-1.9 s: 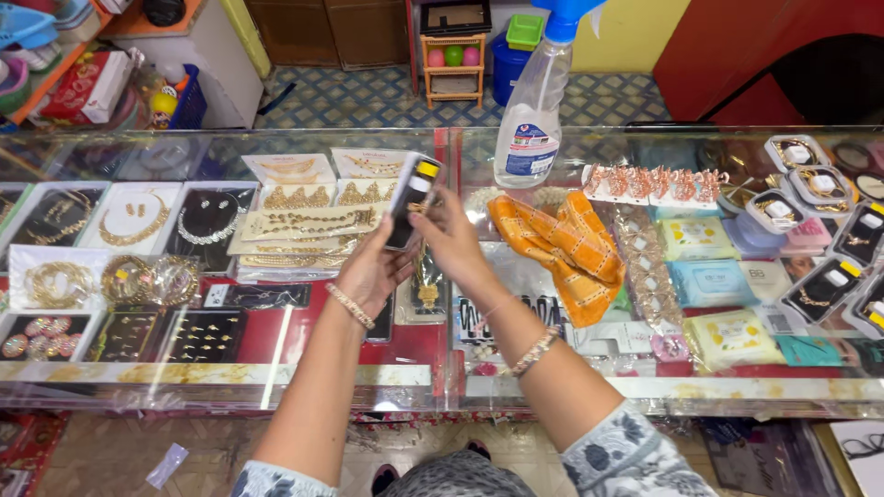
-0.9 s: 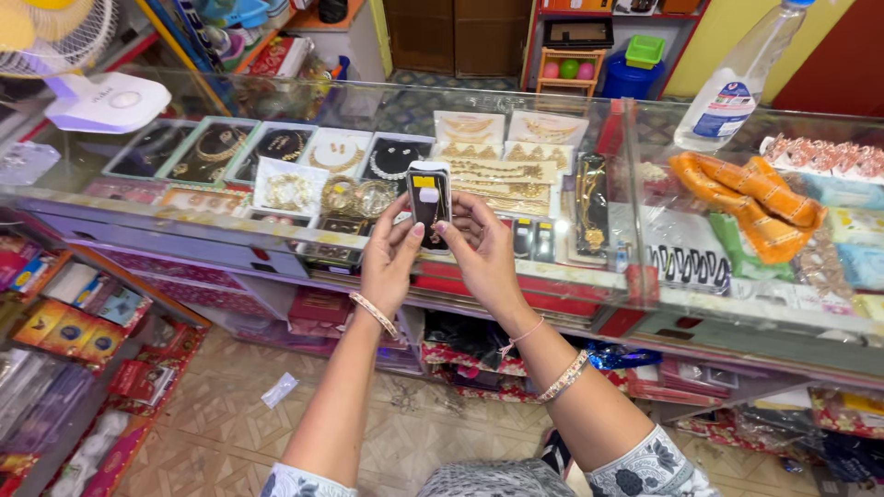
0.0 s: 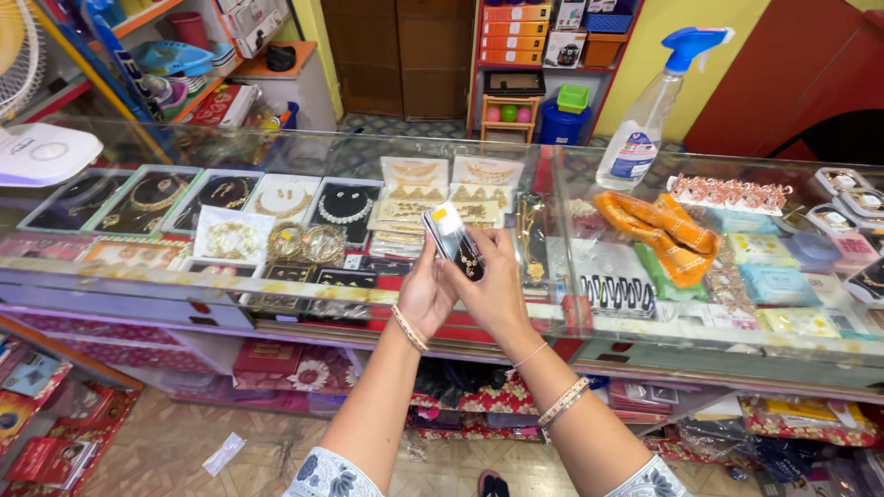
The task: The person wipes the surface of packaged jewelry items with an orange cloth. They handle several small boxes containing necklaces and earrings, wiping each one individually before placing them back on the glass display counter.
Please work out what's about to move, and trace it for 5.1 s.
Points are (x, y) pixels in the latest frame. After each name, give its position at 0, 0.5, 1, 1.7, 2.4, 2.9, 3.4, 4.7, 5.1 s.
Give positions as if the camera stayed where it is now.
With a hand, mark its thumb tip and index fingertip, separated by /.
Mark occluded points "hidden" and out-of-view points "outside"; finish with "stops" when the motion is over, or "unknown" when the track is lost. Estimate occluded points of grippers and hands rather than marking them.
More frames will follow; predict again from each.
small black necklace box with clear lid: (454, 242) (492, 225) (493, 235) (495, 233) (497, 231) (498, 220) (492, 216) (399, 253) (329, 320)
left hand: (425, 233)/(461, 227) (463, 218)/(492, 210) (456, 221)/(491, 217) (470, 221)/(488, 210) (471, 219)/(484, 211) (467, 208)/(480, 196) (466, 205)/(477, 193) (379, 241)/(363, 231) (315, 313)/(298, 302)
right hand: (448, 262)/(468, 230) (486, 254)/(503, 230) (520, 222)/(509, 216) (509, 233)/(514, 228) (505, 242)/(508, 236) (517, 245)/(520, 214) (505, 250)/(498, 213) (412, 290)/(415, 260) (349, 354)/(349, 322)

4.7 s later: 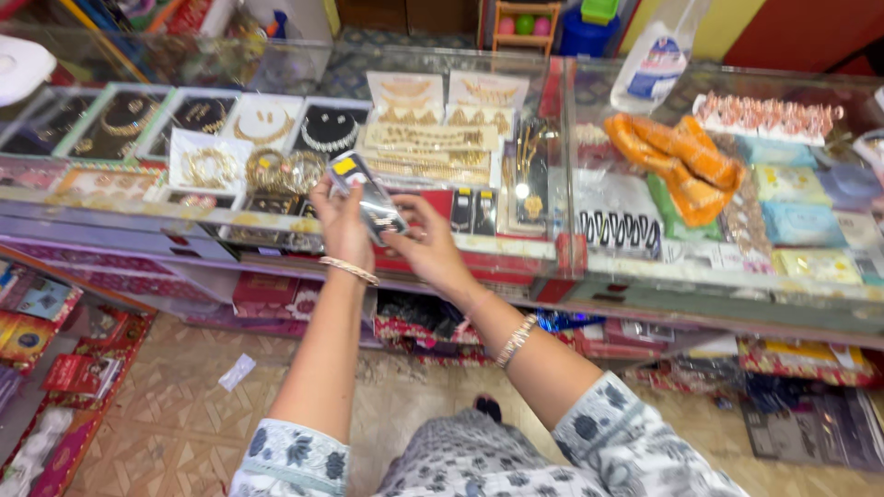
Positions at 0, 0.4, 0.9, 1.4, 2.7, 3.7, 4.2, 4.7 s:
small black necklace box with clear lid: (367, 196) (298, 266) (353, 265) (407, 216) (437, 201) stops
left hand: (349, 180)/(331, 168) (284, 260)/(266, 247) (352, 274)/(340, 254) (395, 240)/(396, 234) (430, 221)/(422, 207) (445, 223)/(428, 200) (409, 214)/(408, 200) (395, 216)/(390, 190)
right hand: (384, 237)/(388, 202) (320, 303)/(320, 270) (356, 290)/(364, 269) (399, 258)/(418, 244) (438, 234)/(447, 211) (446, 233)/(457, 200) (419, 224)/(428, 195) (395, 215)/(408, 195)

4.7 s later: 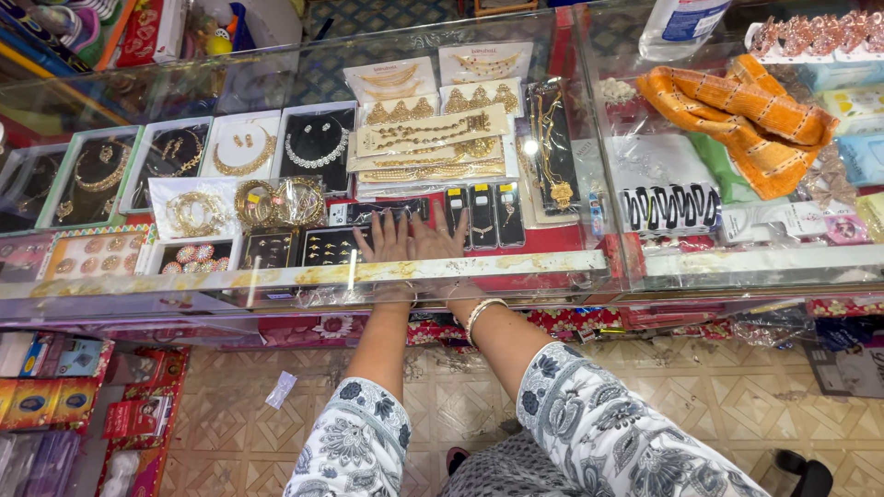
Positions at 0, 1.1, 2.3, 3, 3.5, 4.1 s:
left hand: (410, 239)/(399, 211) (399, 238)/(392, 208) (410, 283)/(399, 274) (408, 332)/(403, 333) (641, 205)/(635, 192) outside
right hand: (410, 242)/(420, 215) (402, 238)/(420, 208) (397, 296)/(392, 284) (395, 382)/(394, 361) (697, 206)/(678, 189) outside

